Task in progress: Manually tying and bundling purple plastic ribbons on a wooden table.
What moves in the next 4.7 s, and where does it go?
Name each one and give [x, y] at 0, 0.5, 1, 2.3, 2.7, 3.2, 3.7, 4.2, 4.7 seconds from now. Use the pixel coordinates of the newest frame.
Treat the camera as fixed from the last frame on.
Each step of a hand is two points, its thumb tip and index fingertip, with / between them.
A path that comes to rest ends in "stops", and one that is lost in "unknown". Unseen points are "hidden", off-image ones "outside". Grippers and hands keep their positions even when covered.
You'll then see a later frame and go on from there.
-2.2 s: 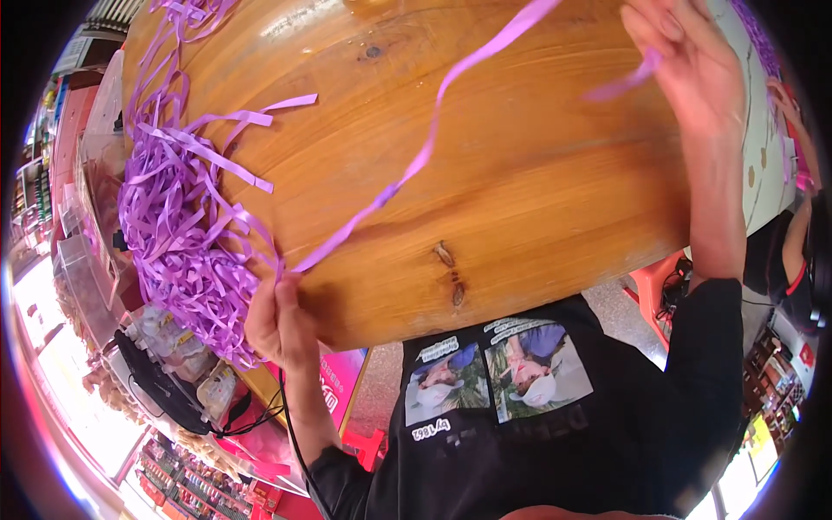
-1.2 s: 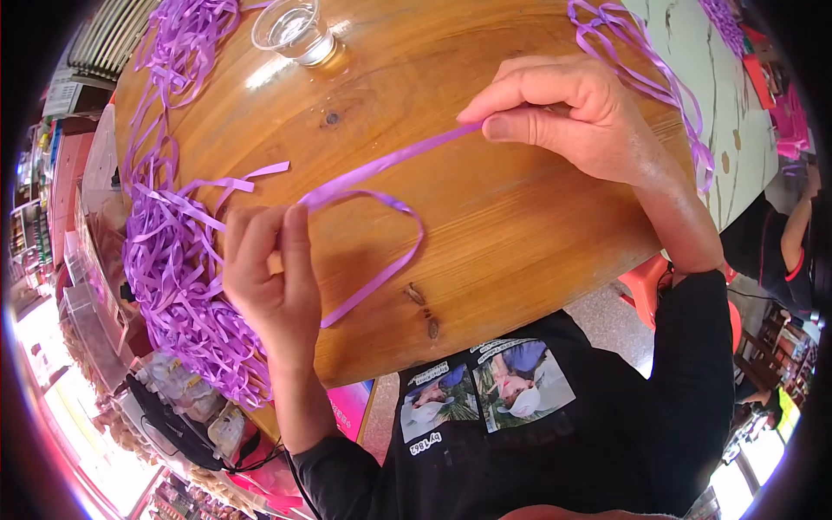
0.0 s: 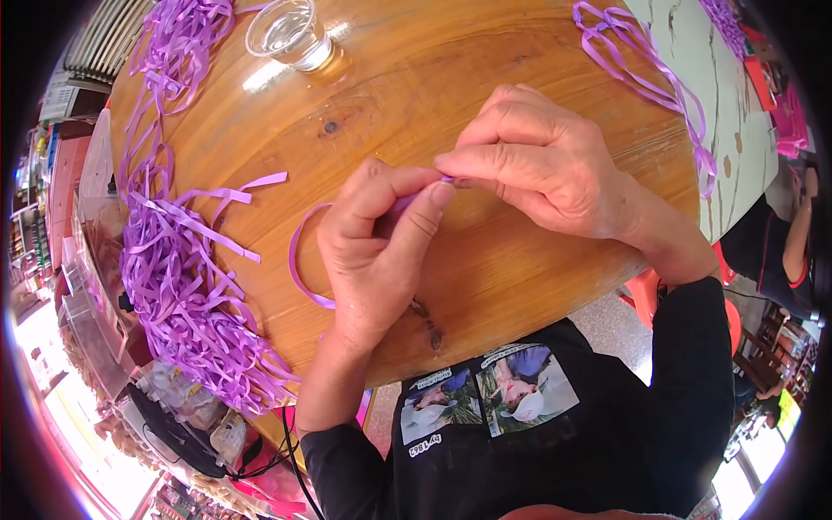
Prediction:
purple ribbon with clasp: [294, 253] [292, 260] [306, 248] [421, 283] [335, 238] [310, 234] [317, 232] stops
left hand: [440, 193]/[438, 182] [426, 187]/[426, 183] [427, 179]/[418, 159] [421, 191]/[418, 194] [423, 183]/[423, 179] [436, 188]/[432, 179] [418, 179]/[429, 170] [446, 189]/[446, 170] [437, 191]/[440, 180]
right hand: [478, 183]/[453, 162] [493, 206]/[478, 198] [464, 185]/[429, 168] [459, 206]/[454, 185] [479, 187]/[492, 172] [470, 178]/[468, 176] [463, 185]/[456, 164] [482, 178]/[480, 172] [486, 167]/[485, 165]

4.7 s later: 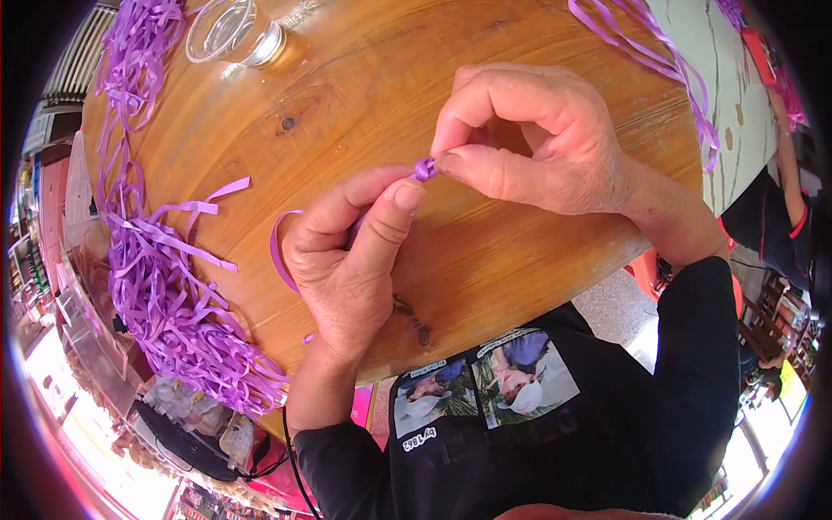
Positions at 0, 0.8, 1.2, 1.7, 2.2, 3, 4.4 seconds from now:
purple ribbon with clasp: [276, 247] [277, 241] [278, 241] [282, 225] [422, 175] [359, 109] [342, 182]
left hand: [406, 187]/[409, 173] [417, 193]/[420, 184] [401, 193]/[404, 188] [392, 196]/[396, 187] [392, 189]/[393, 182] [272, 247]/[259, 224] [144, 354]/[149, 343]
right hand: [459, 157]/[457, 154] [453, 201]/[429, 171] [463, 166]/[460, 160] [458, 199]/[424, 143] [496, 161]/[489, 143] unknown

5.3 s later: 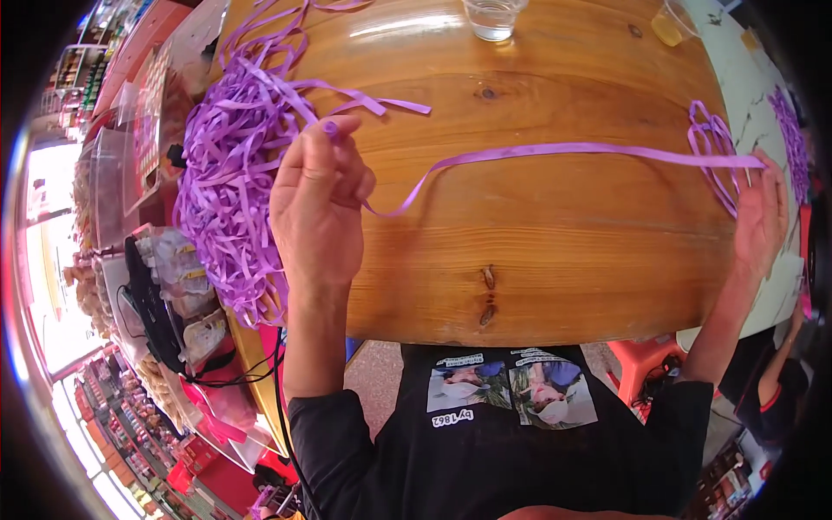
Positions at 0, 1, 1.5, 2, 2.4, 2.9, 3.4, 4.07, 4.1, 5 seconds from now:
purple ribbon with clasp: [520, 151] [596, 192] [595, 228] [575, 236] [570, 231] [595, 205] [576, 147] [575, 146] [577, 146] [567, 145]
left hand: [309, 134]/[342, 124] [562, 145]/[579, 152] [572, 160]/[586, 179] [571, 172]/[573, 188] [562, 162]/[565, 177] [548, 156]/[559, 148] [561, 172]/[562, 168] [571, 180]/[573, 183] [573, 180]/[575, 184] [563, 169]/[571, 208]
right hand: [769, 175]/[763, 154] [607, 188]/[616, 155] [602, 200]/[606, 158] [586, 209]/[598, 181] [590, 194]/[601, 169] [656, 158]/[654, 129] [613, 178]/[595, 143] [598, 192]/[599, 164] stops

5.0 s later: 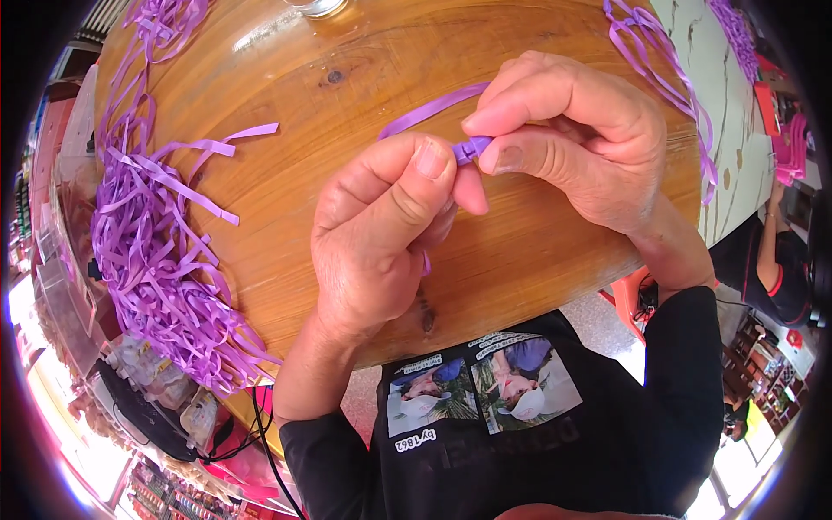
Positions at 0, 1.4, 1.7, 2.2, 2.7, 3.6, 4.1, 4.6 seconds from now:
purple ribbon with clasp: [429, 109] [429, 109] [434, 107] [477, 135] [746, 109] hidden hidden hidden
left hand: [431, 148]/[468, 190] [443, 139]/[473, 177] [417, 131]/[460, 178] [337, 108]/[352, 92] [398, 116]/[401, 109] [167, 251]/[163, 249] [142, 253]/[139, 255] unknown
right hand: [494, 163]/[481, 124] [489, 175]/[471, 130] [493, 169]/[454, 89] [677, 59]/[666, 31] unknown

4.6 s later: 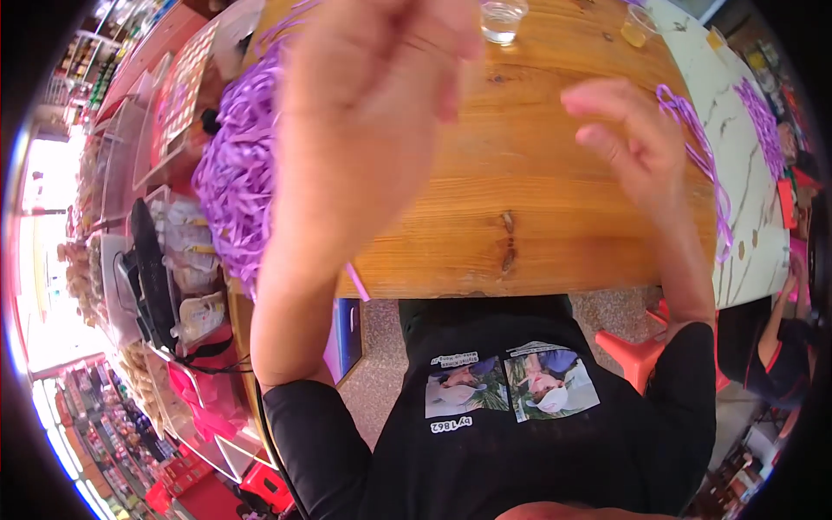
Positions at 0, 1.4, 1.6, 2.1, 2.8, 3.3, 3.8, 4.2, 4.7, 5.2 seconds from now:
purple ribbon with clasp: hidden [521, 176] [505, 163] [423, 134] [505, 162] [444, 125] [408, 134] [424, 136] [425, 140] [431, 139]
left hand: outside [538, 117]/[541, 114] [521, 113]/[523, 112] [526, 115]/[525, 117] [518, 130]/[518, 128] [516, 117]/[514, 109] [523, 115]/[520, 111] [540, 126]/[539, 116] [544, 131]/[540, 123] [539, 135]/[537, 128]
right hand: [589, 137]/[581, 102] [565, 122]/[560, 102] [560, 131]/[551, 110] [575, 120]/[573, 87] [556, 147]/[552, 141] [578, 134]/[552, 119] [566, 150]/[551, 144] [563, 130]/[548, 108] [556, 133]/[553, 111] [560, 147]/[553, 121]

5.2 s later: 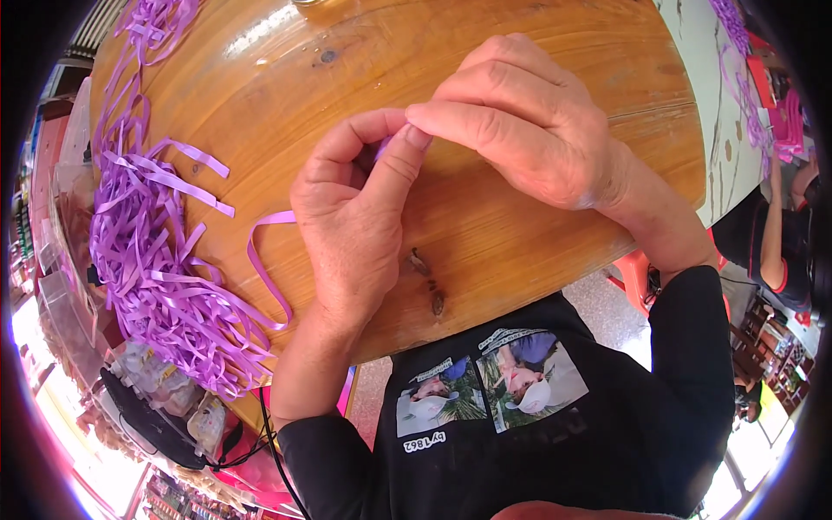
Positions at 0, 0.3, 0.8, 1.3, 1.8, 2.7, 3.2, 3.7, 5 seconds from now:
purple ribbon with clasp: [252, 250] [267, 252] [261, 250] [285, 240] [273, 240] [273, 227] [263, 235] [263, 238] [372, 128]
left hand: [417, 131]/[412, 115] [420, 133]/[419, 121] [420, 132]/[414, 115] [428, 147]/[421, 120] [416, 145]/[410, 119] [437, 149]/[430, 126] [429, 146]/[427, 128] [405, 148]/[402, 137] [68, 289]/[73, 272]
right hand: [460, 132]/[430, 105] [472, 123]/[448, 91] [467, 111]/[459, 92] [470, 148]/[461, 123] [486, 112]/[466, 88] [508, 102]/[511, 81] [472, 148]/[436, 128] [461, 144]/[429, 108] [585, 73]/[559, 69]

